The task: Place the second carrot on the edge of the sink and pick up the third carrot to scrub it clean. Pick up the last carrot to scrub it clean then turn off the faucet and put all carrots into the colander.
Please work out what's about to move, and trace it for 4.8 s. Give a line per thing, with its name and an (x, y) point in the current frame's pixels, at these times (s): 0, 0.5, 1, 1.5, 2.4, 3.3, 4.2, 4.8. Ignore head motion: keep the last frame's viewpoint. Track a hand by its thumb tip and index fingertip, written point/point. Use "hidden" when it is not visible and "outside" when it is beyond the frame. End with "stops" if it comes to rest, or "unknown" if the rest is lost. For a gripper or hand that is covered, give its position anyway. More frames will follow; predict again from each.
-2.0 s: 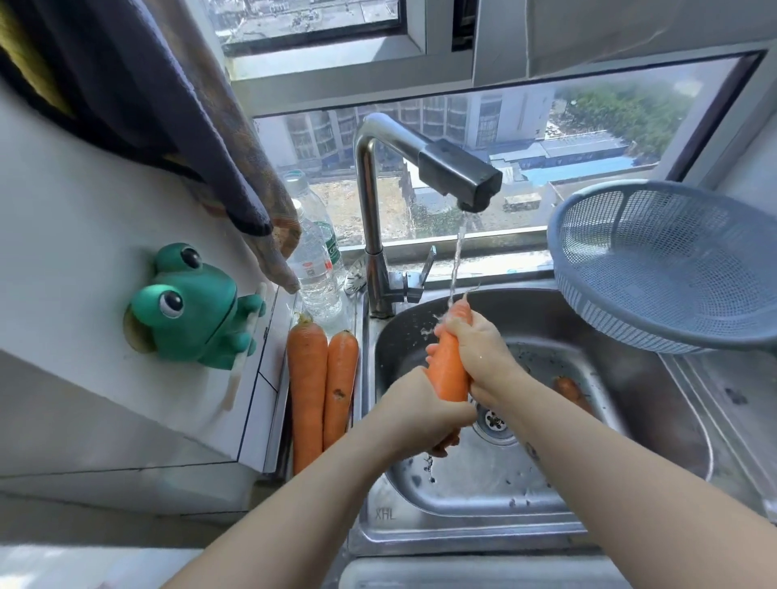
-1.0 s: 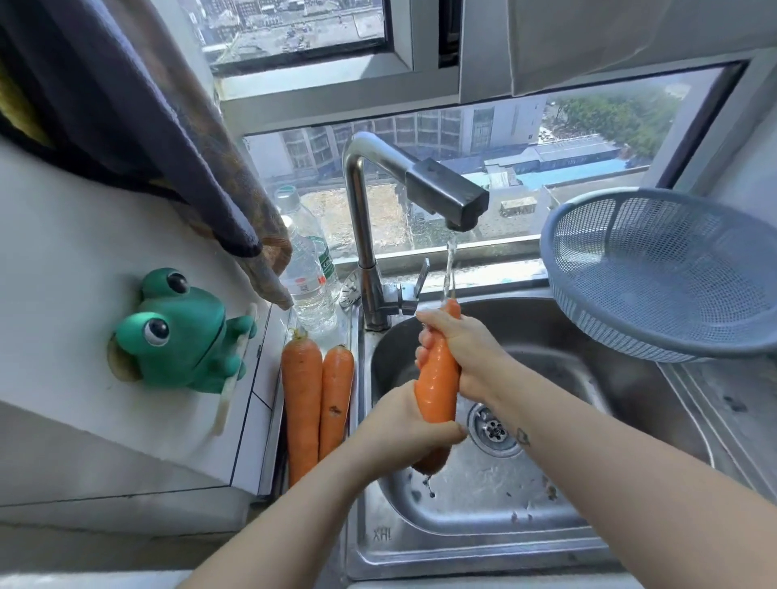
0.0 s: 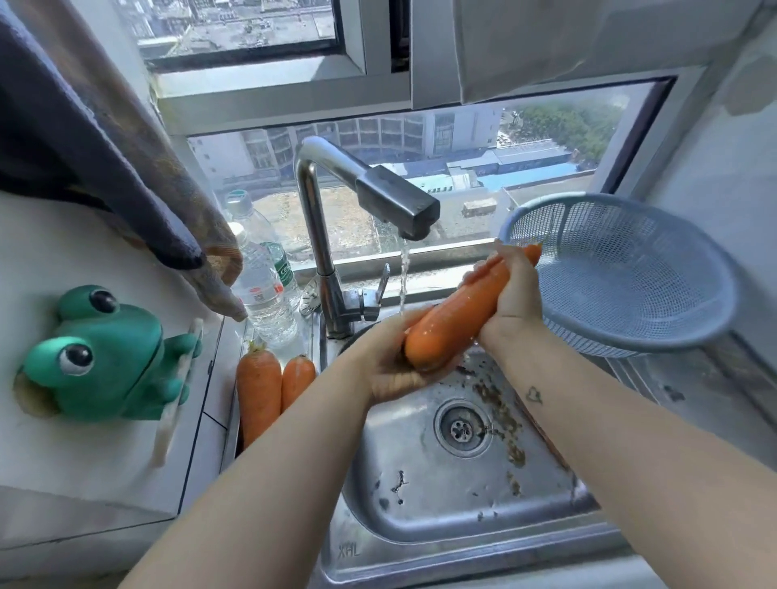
large orange carrot: (464, 313) (455, 344) (432, 342) (440, 346) (398, 402) (438, 334) (419, 389) (310, 511)
left hand: (442, 307)/(452, 322) (428, 301)/(441, 301) (445, 314)/(433, 308) (405, 311)/(437, 309) (384, 370)/(425, 422) (439, 373)/(409, 337) (421, 419)/(396, 394) (307, 551)/(299, 506)
right hand: (484, 242)/(488, 260) (492, 321)/(478, 347) (431, 337)/(408, 336) (432, 331)/(422, 325) (375, 338)/(376, 354) (446, 301)/(454, 276) (445, 346)/(464, 381) (344, 495)/(338, 464)

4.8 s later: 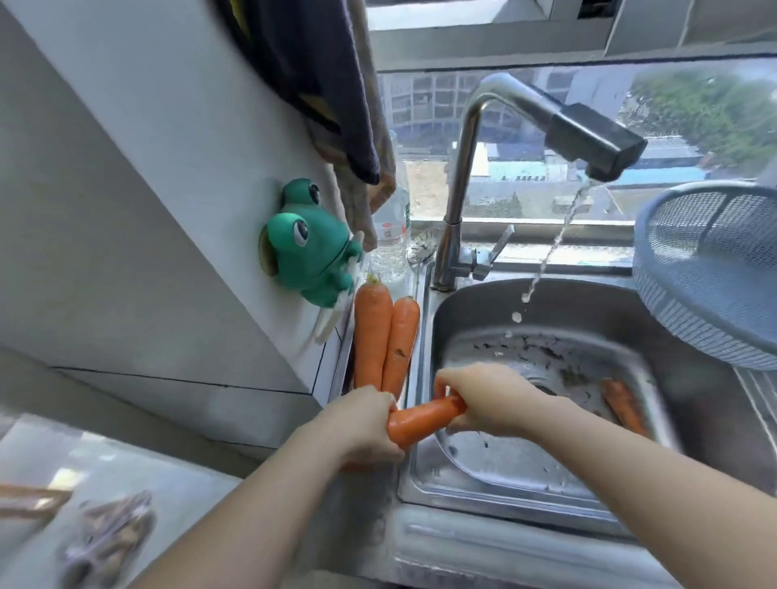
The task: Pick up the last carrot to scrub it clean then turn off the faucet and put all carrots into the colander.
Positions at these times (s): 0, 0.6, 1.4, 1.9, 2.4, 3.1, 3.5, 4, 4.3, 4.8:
large orange carrot: (410, 425) (385, 450) (407, 398) stops
slender orange carrot: (628, 413) (628, 413) (639, 416) (619, 419) (546, 383) (513, 365) (511, 378) (506, 368) (518, 364) (500, 378)
left hand: (406, 454)/(399, 420) (403, 462)/(375, 411) (588, 418)/(572, 411) (573, 410)/(569, 409) (509, 329)/(516, 343) (501, 341)/(499, 344) (487, 342)/(490, 347) (493, 342)/(497, 345) (494, 342)/(501, 368) (500, 352)/(512, 383)
right hand: (442, 420)/(438, 394) (407, 406)/(397, 381) (638, 417)/(642, 418) (611, 425)/(618, 426) (526, 392)/(537, 398) (537, 376)/(525, 366) (504, 393)/(507, 389) (526, 382)/(521, 380) (511, 376)/(543, 368) (490, 350)/(518, 343)

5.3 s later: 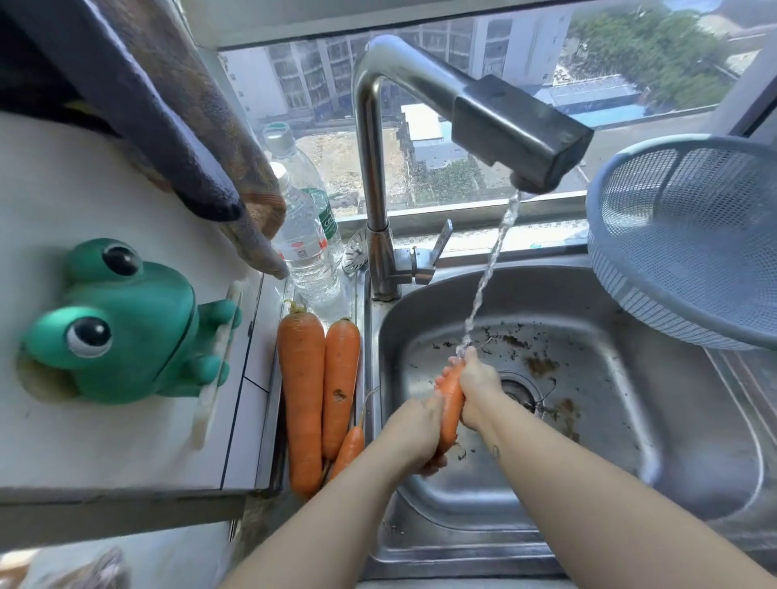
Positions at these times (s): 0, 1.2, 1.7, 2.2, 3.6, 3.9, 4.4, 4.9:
slender orange carrot: (450, 402) (449, 392) (455, 404) (449, 371) (461, 377) (460, 364) (464, 362) (466, 354)
left hand: (435, 395)/(446, 422) (431, 382)/(451, 414) (453, 392)/(468, 415) (436, 371)/(462, 398) (463, 373)/(475, 388) (456, 375)/(478, 384) (459, 363)/(481, 383) (453, 343)/(478, 370)
right hand: (463, 349)/(447, 362) (474, 340)/(443, 354) (475, 335)/(455, 351) (426, 368)/(452, 322) (447, 352)/(441, 342) (443, 358)/(453, 319) (445, 356)/(455, 318) (444, 363)/(450, 308)

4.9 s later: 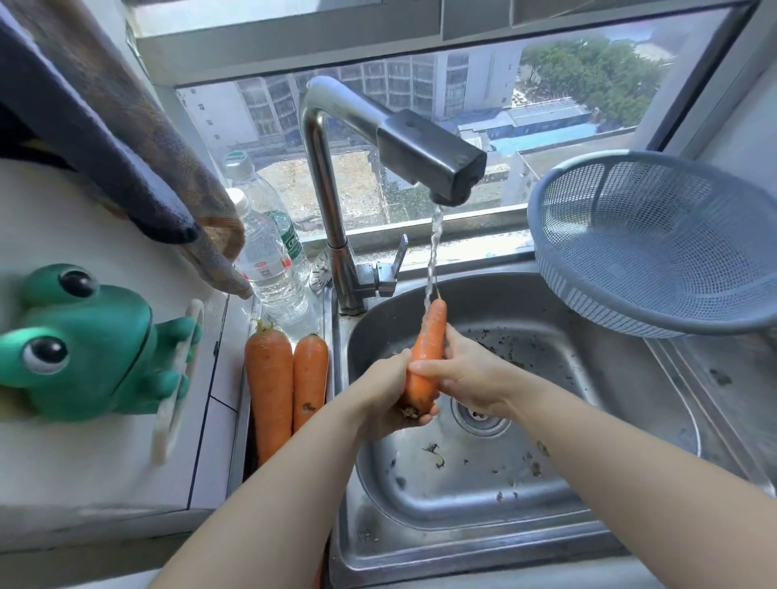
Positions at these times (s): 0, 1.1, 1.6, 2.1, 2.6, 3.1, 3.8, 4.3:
slender orange carrot: (426, 358) (424, 363) (458, 355) (445, 370) (451, 392) (451, 385) (445, 386) (451, 386)
left hand: (414, 349)/(439, 373) (415, 345)/(435, 385) (464, 393)/(455, 347) (411, 336)/(413, 365) (435, 354)/(436, 344) (409, 327)/(436, 339) (428, 352)/(426, 341) (430, 343)/(439, 341)
right hand: (406, 368)/(410, 317) (429, 345)/(423, 339) (458, 313)/(460, 323) (462, 352)/(497, 286) (433, 419)/(436, 413) (453, 415)/(460, 403) (454, 407)/(454, 404) (461, 402)/(461, 396)

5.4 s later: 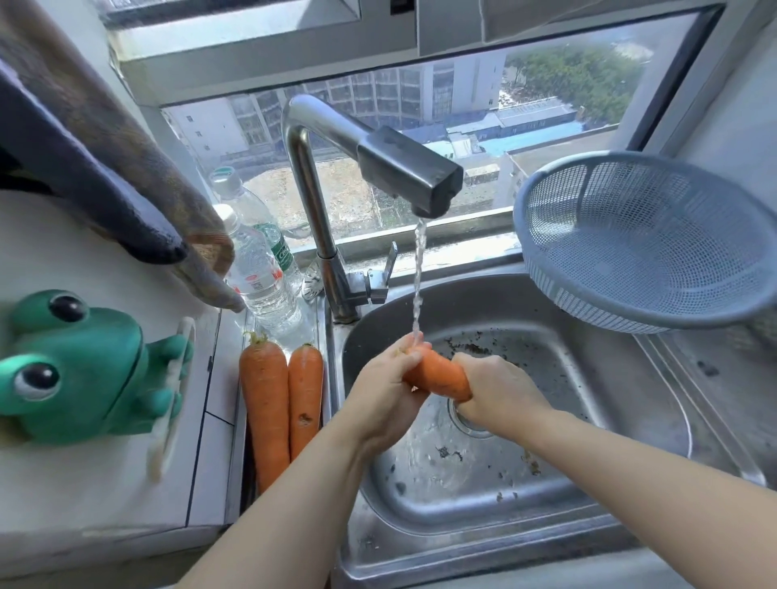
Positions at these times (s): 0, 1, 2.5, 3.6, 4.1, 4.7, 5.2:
slender orange carrot: (448, 378) (449, 369) (442, 375) (418, 380) (428, 380) (421, 391) (402, 376)
left hand: (422, 355)/(424, 333) (416, 353)/(419, 327) (406, 345)/(414, 335) (406, 357)/(426, 400) (419, 360)/(440, 397) (402, 386)/(419, 419) (383, 367)/(401, 393)
right hand: (461, 389)/(463, 381) (465, 373)/(459, 363) (463, 382)/(460, 377) (420, 410)/(405, 351) (401, 360)/(425, 332) (400, 364)/(440, 326) (394, 337)/(414, 320)

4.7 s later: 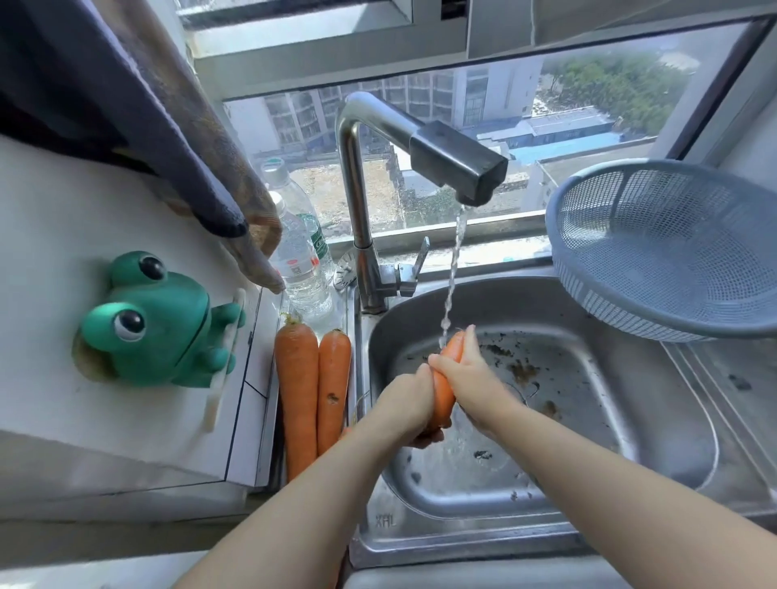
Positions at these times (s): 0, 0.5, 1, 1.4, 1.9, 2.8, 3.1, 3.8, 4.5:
slender orange carrot: (444, 380) (427, 364) (443, 360) (441, 372) (438, 384) (433, 376) (430, 382) (416, 388) (416, 387)
left hand: (427, 373)/(441, 406) (410, 353)/(426, 379) (432, 357)/(435, 390) (426, 377)/(425, 373) (427, 374)/(439, 395) (415, 361)/(424, 400) (418, 371)/(426, 397) (405, 366)/(406, 412) (406, 364)/(407, 407)
right hand: (426, 352)/(466, 320) (422, 326)/(441, 313) (458, 311)/(431, 330) (444, 332)/(436, 340) (442, 337)/(433, 338) (446, 319)/(427, 328) (431, 328)/(422, 334) (438, 343)/(426, 354) (438, 345)/(426, 352)

